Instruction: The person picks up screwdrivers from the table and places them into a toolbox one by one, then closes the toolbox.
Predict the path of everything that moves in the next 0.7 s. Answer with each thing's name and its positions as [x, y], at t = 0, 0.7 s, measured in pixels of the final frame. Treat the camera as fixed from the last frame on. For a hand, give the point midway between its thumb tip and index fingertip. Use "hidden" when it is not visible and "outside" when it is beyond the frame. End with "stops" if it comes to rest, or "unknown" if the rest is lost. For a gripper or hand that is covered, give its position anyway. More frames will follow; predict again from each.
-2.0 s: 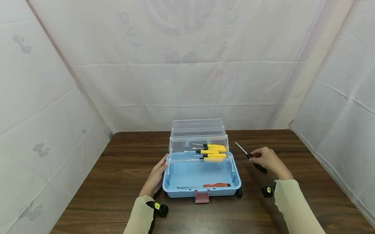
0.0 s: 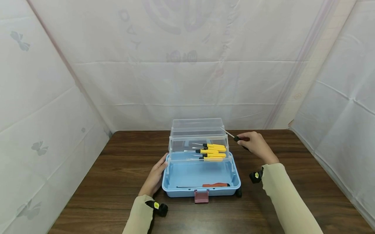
dark green-handled screwdriver: [237, 139] [225, 130]
right hand: [234, 140] [222, 133]

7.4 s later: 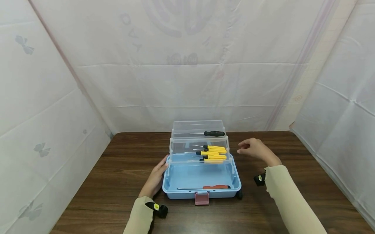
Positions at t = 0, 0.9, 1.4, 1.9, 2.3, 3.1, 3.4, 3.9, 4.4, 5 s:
dark green-handled screwdriver: [240, 194] [240, 194] [240, 194] [240, 194] [239, 194] [241, 192] [242, 191] [243, 189] [244, 187] [243, 181]

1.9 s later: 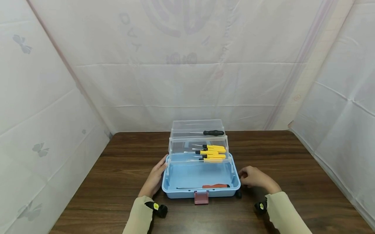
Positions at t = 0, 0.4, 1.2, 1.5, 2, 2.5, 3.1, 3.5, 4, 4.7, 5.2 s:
dark green-handled screwdriver: [238, 193] [239, 193] [240, 191] [241, 190] [243, 188] [243, 186] [242, 180] [241, 175] [243, 171] [244, 163] [243, 154]
right hand: [236, 181] [236, 181] [235, 180] [235, 181] [235, 181] [236, 181] [237, 180] [238, 178] [240, 175] [241, 167] [240, 159]

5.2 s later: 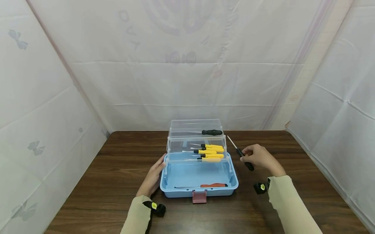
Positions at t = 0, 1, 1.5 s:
dark green-handled screwdriver: [241, 153] [235, 142] [230, 138]
right hand: [238, 159] [232, 145] [228, 141]

